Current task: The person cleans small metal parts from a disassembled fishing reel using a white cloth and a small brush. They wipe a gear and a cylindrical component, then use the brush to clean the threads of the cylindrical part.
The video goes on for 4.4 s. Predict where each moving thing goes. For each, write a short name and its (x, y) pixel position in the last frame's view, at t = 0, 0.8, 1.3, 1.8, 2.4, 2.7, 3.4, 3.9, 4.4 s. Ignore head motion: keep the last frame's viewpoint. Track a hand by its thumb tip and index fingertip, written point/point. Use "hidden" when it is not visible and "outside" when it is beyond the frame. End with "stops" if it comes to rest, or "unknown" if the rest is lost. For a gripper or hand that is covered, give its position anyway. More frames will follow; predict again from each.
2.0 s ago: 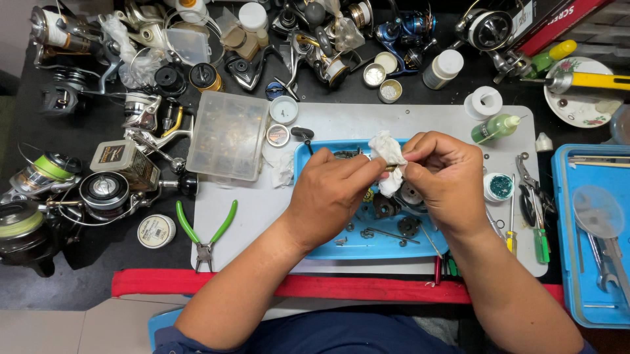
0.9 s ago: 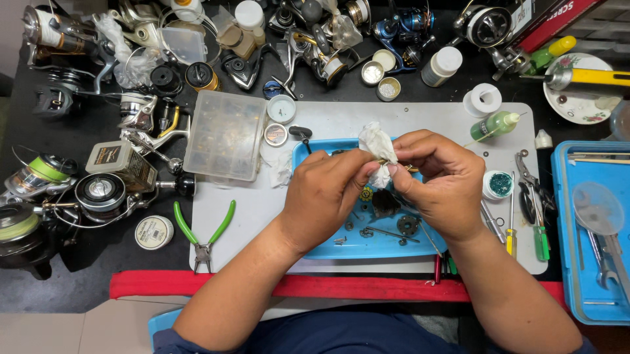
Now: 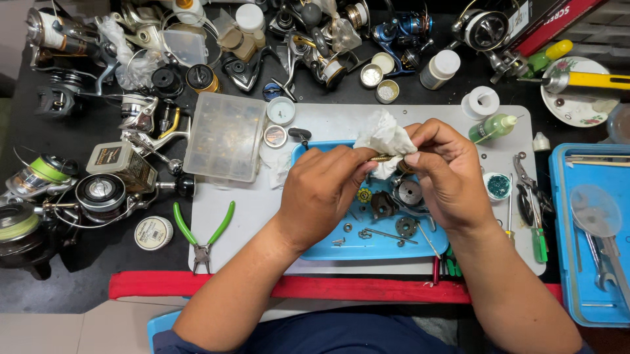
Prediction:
white tissue cloth: (386, 143) (375, 167) (367, 155) (385, 163) (388, 169) (382, 164) (378, 161) (383, 145) (380, 153)
small brass pinion gear: (382, 157) (384, 162) (344, 130) (377, 165) (376, 155) (377, 157) (386, 168) (380, 159) (385, 165)
left hand: (372, 165)/(376, 156) (373, 161)/(379, 159) (327, 134)/(340, 134) (369, 167)/(375, 162) (365, 159)/(370, 154) (369, 160)/(371, 159) (377, 168)/(378, 175) (373, 165)/(372, 168) (380, 169)/(380, 167)
right hand: (405, 154)/(411, 149) (382, 168)/(387, 143) (400, 149)/(401, 140) (388, 165)/(399, 143) (401, 156)/(402, 146) (386, 160)/(396, 149) (387, 164)/(401, 171) (381, 161)/(394, 160) (392, 162)/(407, 169)

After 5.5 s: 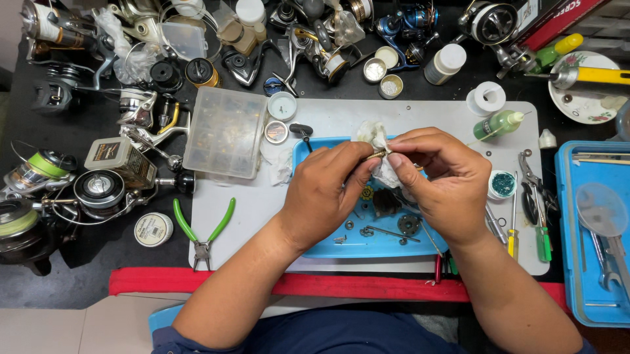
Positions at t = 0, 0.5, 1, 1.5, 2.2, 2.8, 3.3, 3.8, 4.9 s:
white tissue cloth: (378, 150) (376, 155) (385, 158) (382, 161) (384, 164) (379, 148) (378, 142) (383, 143) (385, 148)
right hand: (389, 154)/(395, 146) (384, 163)/(393, 157) (391, 157)/(401, 151) (386, 162)/(399, 157) (389, 159)/(398, 156) (396, 150)/(400, 144) (391, 155)/(398, 151) (399, 148)/(407, 145) (380, 163)/(386, 157)

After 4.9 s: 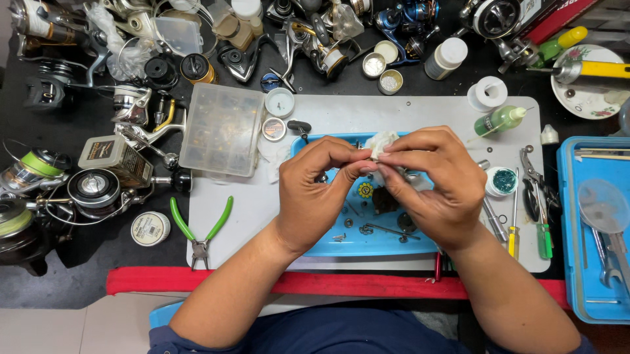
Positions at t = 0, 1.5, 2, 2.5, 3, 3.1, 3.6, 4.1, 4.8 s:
white tissue cloth: (384, 146) (401, 174) (393, 164) (399, 167) (397, 171) (398, 171) (389, 170) (392, 158) (374, 156)
small brass pinion gear: (372, 158) (379, 155) (371, 149) (378, 152) (374, 154) (374, 153) (374, 152) (366, 145) (364, 155)
left hand: (371, 156)/(367, 152) (374, 162)/(368, 156) (369, 157)/(364, 137) (373, 160)/(371, 144) (375, 158)/(372, 144) (374, 161)/(369, 141) (373, 163)/(369, 136) (364, 150)/(369, 137) (369, 158)/(369, 127)
right hand: (379, 161)/(384, 154) (412, 144)/(416, 139) (402, 149)/(408, 146) (402, 150)/(404, 143) (383, 156)/(383, 144) (384, 155)/(384, 145) (383, 155)/(386, 149) (397, 145)/(404, 134) (379, 159)/(378, 149)

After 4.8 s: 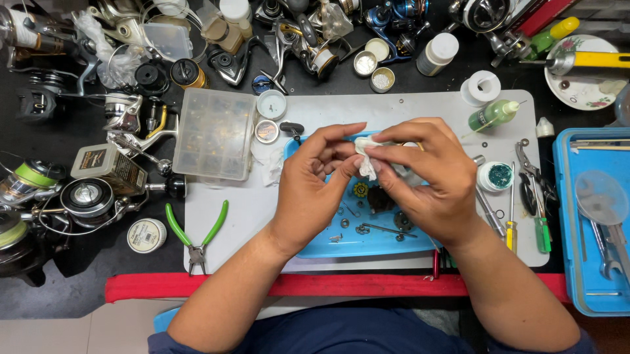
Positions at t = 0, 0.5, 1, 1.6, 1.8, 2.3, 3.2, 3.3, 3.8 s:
white tissue cloth: (367, 156) (374, 162) (381, 163) (375, 176) (391, 176) (532, 194) (514, 216) stops
small brass pinion gear: (357, 155) (366, 152) (368, 147) (364, 155) (366, 152) (385, 178) (377, 172) (376, 171) (426, 223)
thin swab stick: (432, 237) (432, 237) (432, 237) (432, 237) (432, 237) (432, 237) (430, 233) (430, 228) (443, 244)
left hand: (363, 158)/(361, 127) (364, 160)/(363, 147) (358, 155)/(357, 142) (361, 157)/(360, 150) (360, 157)/(358, 148) (378, 172)/(374, 168) (374, 164)/(372, 159) (375, 164)/(373, 159) (425, 236)/(429, 207)
right hand: (373, 160)/(371, 149) (379, 159)/(386, 156) (391, 148)/(387, 141) (376, 160)/(378, 158) (386, 156)/(389, 153) (547, 190)/(541, 179) (432, 239)/(438, 238) (437, 243)/(442, 243) (449, 260)/(456, 246)

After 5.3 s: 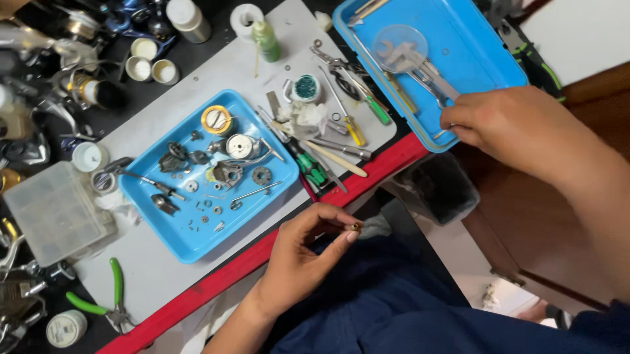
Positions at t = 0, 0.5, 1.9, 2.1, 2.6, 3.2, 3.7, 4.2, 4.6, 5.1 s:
small brass pinion gear: (354, 227) (308, 227) (131, 127) (135, 128) (131, 130) (129, 129) (130, 129) (131, 129) (136, 127) (137, 129)
thin swab stick: hidden hidden (174, 93) (172, 103) (184, 127) (189, 132) (190, 110) (189, 132) (186, 131) (186, 116)
left hand: (355, 235)/(354, 223) (309, 235)/(307, 225) (131, 132)/(133, 119) (131, 131)/(139, 119) (129, 132)/(138, 119) (130, 132)/(133, 119) (131, 132)/(136, 119) stops
right hand: (459, 133)/(449, 129) (460, 132)/(463, 133) (169, 96)/(171, 89) (170, 100)/(176, 100) (173, 114)/(180, 113) (175, 113)/(184, 116) (172, 121)/(179, 113) (170, 118)/(184, 119) (174, 120)/(179, 117) (171, 122)/(177, 112)

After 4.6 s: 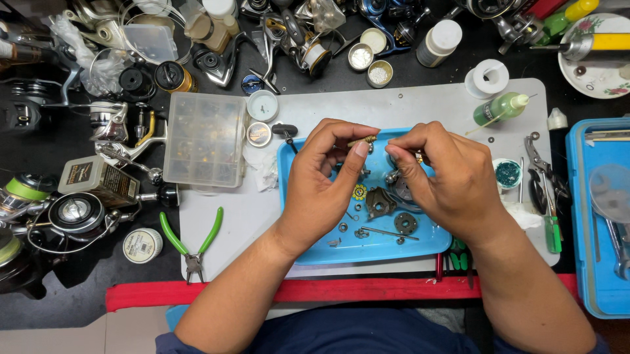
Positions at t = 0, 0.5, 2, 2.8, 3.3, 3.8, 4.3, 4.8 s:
small brass pinion gear: (365, 140) (359, 138) (370, 155) (361, 143) stops
thin swab stick: (394, 162) (412, 153) (386, 155) (382, 142) stops
left hand: (365, 145)/(375, 132) (358, 140)/(365, 132) (378, 158)/(382, 153) (361, 144)/(364, 137) (362, 144)/(365, 137) (363, 145)/(366, 139) (360, 143)/(365, 139) (359, 144)/(362, 144)
right hand: (394, 149)/(399, 148) (401, 154)/(404, 144) (392, 153)/(399, 158) (400, 141)/(399, 138) stops

